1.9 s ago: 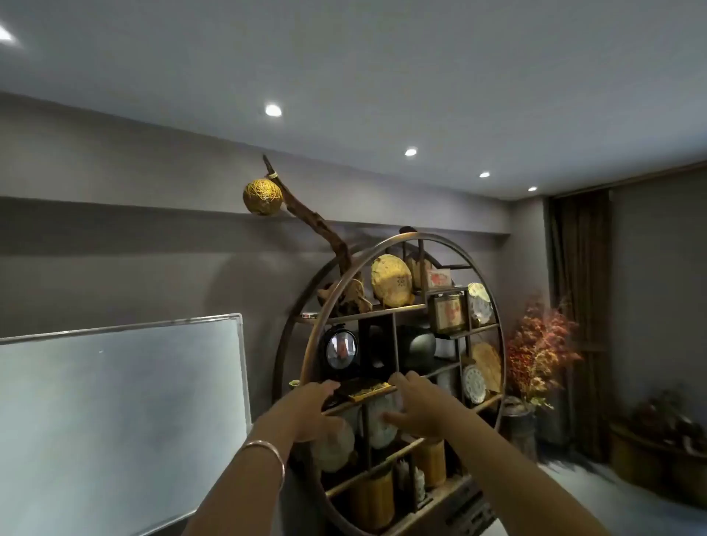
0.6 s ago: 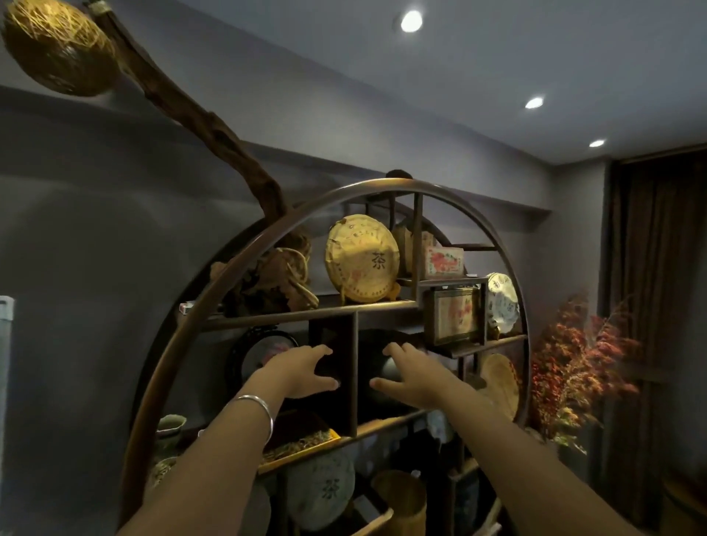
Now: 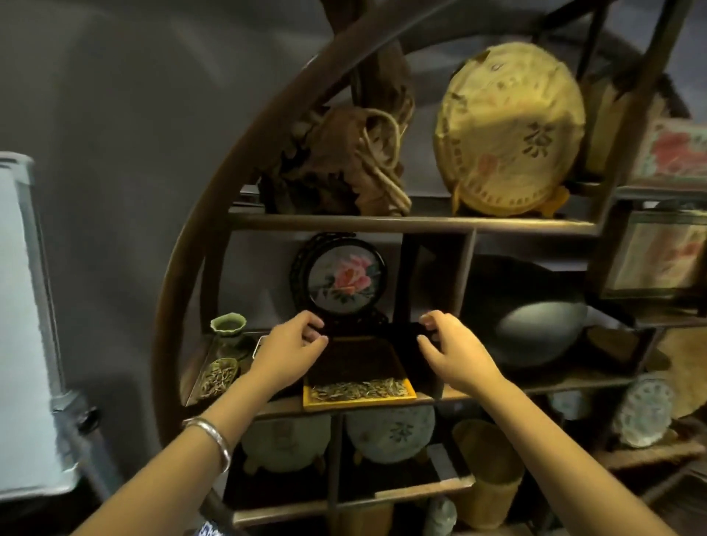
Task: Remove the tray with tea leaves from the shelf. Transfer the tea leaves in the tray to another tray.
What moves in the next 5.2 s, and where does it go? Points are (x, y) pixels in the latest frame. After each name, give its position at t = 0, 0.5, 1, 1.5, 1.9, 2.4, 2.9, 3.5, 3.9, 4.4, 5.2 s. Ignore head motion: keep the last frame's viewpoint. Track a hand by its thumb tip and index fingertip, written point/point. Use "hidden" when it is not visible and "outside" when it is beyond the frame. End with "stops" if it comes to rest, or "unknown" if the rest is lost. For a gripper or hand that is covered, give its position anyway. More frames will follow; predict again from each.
square bamboo tray: (357, 372) (357, 372) (353, 372) (354, 371) (357, 377) (370, 413) outside hidden hidden hidden hidden
loose dried tea leaves: (358, 382) (358, 382) (354, 373) (354, 371) (357, 376) (369, 413) outside hidden hidden hidden hidden
left hand: (327, 337)/(325, 327) (308, 383)/(303, 375) (309, 383)/(306, 391) (309, 385)/(308, 390) (308, 394)/(310, 393) (304, 433)/(306, 430) outside unknown
right hand: (417, 334)/(419, 317) (410, 380)/(407, 372) (402, 372)/(405, 382) (405, 369)/(408, 373) (412, 377)/(410, 383) (437, 420)/(433, 427) outside unknown

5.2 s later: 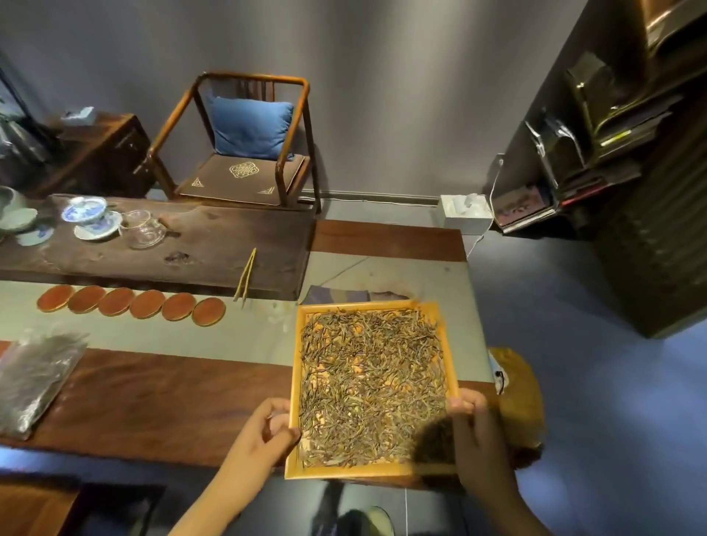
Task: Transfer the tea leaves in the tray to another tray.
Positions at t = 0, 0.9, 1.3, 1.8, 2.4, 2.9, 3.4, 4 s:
square bamboo tray: (373, 388) (357, 390) (345, 411) (343, 419) (340, 420) (344, 421) (340, 421) (344, 416)
loose dried tea leaves: (373, 388) (360, 374) (343, 392) (344, 403) (334, 402) (349, 405) (347, 414) (376, 378)
left hand: (293, 435)/(299, 422) (297, 433)/(302, 400) (278, 452)/(288, 419) (274, 459)/(287, 428) (279, 458)/(287, 426) (281, 460)/(289, 429) (276, 464)/(285, 429) (288, 452)/(293, 421)
right hand: (453, 398)/(445, 397) (403, 395)/(410, 369) (337, 415)/(333, 375) (366, 403)/(361, 380) (338, 392)/(329, 369) (331, 410)/(326, 385) (378, 383)/(372, 370) (319, 461)/(310, 430)

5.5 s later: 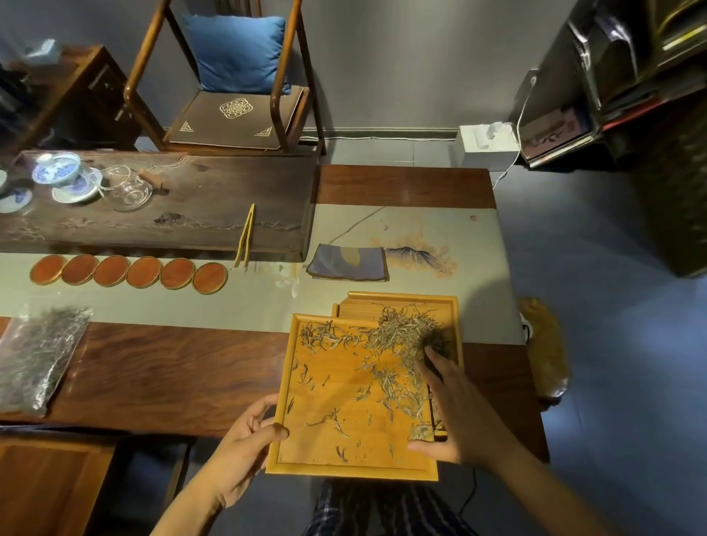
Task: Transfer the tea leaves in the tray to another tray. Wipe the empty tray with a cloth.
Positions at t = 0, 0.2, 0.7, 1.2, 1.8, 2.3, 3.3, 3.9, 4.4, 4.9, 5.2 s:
square bamboo tray: (356, 397) (355, 403) (351, 409) (352, 404) (344, 409) (340, 408) (345, 403) (341, 386) (346, 381) (365, 379) (363, 389)
folded grey-blue cloth: (348, 262) (348, 262) (348, 262) (348, 262) (348, 262) (348, 262) (335, 261) (332, 258) (351, 263) (298, 349) (330, 351)
loose dried tea leaves: (409, 359) (406, 357) (414, 348) (429, 356) stops
left hand: (290, 439)/(298, 405) (294, 443)/(297, 405) (286, 448)/(292, 411) (288, 442)/(296, 406) (275, 446)/(286, 411) (270, 449)/(281, 413) (281, 441)/(289, 412) (278, 420)/(284, 395) (287, 425)/(293, 390) (296, 420)/(306, 387) (294, 428)/(305, 394)
right hand: (406, 448)/(417, 358) (395, 399)/(413, 332) (411, 342)/(417, 328) (316, 377)/(317, 337) (416, 349)/(418, 338) (391, 372)/(401, 342) (344, 276)/(347, 260) (338, 263)/(336, 252) (346, 255)/(347, 254) (299, 357)/(294, 318) (329, 346)/(329, 318)

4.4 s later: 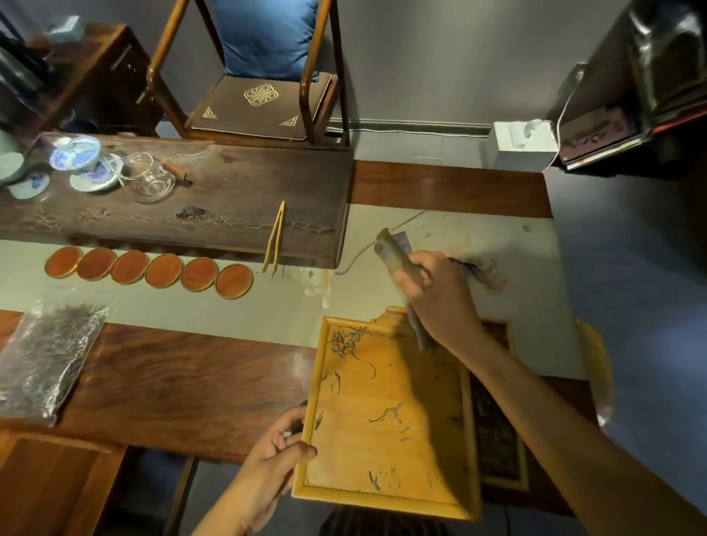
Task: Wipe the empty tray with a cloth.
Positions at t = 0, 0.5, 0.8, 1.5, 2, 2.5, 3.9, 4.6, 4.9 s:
square bamboo tray: (389, 414) (410, 414) (407, 425) (399, 426) (396, 425) (399, 418) (384, 402) (390, 408) (401, 417)
folded grey-blue cloth: (404, 282) (340, 380) (374, 382) (362, 398) (434, 395) (333, 457) (374, 496) (355, 497) (344, 503)
left hand: (322, 465)/(327, 420) (332, 459)/(342, 419) (328, 467)/(340, 426) (324, 470)/(332, 424) (322, 468)/(328, 424) (325, 459)/(331, 407) (310, 452)/(316, 407) (310, 445)/(319, 409) (316, 449)/(327, 419)
right hand: (397, 271)/(397, 269) (339, 387)/(334, 341) (371, 374)/(371, 340) (363, 386)/(356, 353) (433, 372)/(432, 350) (327, 435)/(324, 403) (357, 481)/(345, 450) (346, 486)/(324, 467) (340, 492)/(316, 481)

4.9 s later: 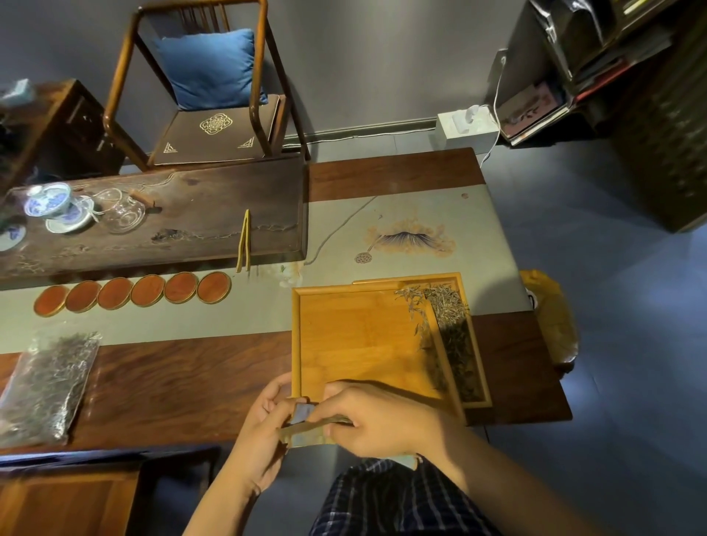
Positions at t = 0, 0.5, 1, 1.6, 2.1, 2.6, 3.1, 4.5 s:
square bamboo tray: (370, 361) (359, 364) (372, 356) (356, 364) (348, 352) (346, 353) (353, 357) (349, 372)
folded grey-blue cloth: (326, 427) (375, 399) (369, 413) (423, 376) (384, 394) (432, 370) (425, 374) (419, 337)
left hand: (301, 397)/(309, 377) (294, 402)/(300, 376) (307, 393)/(312, 366) (299, 391)/(300, 367) (284, 388)/(289, 361) (279, 385)/(284, 361) (287, 389)/(294, 360) (279, 395)/(292, 369)
right hand: (322, 420)/(303, 419) (383, 393)/(362, 391) (379, 405)/(358, 410) (430, 372)/(412, 370) (385, 399)/(367, 382) (439, 373)/(417, 358) (432, 368)/(419, 368) (425, 336)/(411, 332)

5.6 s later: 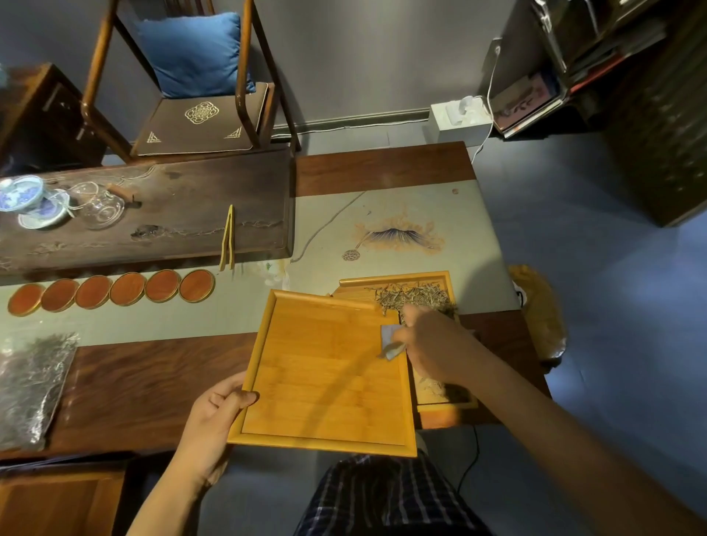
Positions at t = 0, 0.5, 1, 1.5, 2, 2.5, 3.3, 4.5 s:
square bamboo tray: (328, 372) (323, 360) (329, 366) (338, 371) (318, 356) (330, 359) (332, 360) (350, 358)
folded grey-blue cloth: (395, 343) (380, 361) (401, 310) (320, 299) (378, 311) (345, 327) (396, 343) (304, 343)
left hand: (253, 395)/(267, 372) (248, 388)/(263, 363) (253, 393)/(267, 366) (262, 397)/(275, 369) (244, 385)/(256, 356) (255, 391)/(265, 362) (259, 386)/(271, 361) (279, 397)/(287, 367)
right hand: (405, 338)/(395, 337) (396, 365)/(375, 353) (403, 309)/(395, 294) (326, 308)/(322, 292) (380, 313)/(374, 298) (345, 331)/(343, 309) (397, 340)/(397, 332) (308, 350)/(301, 323)

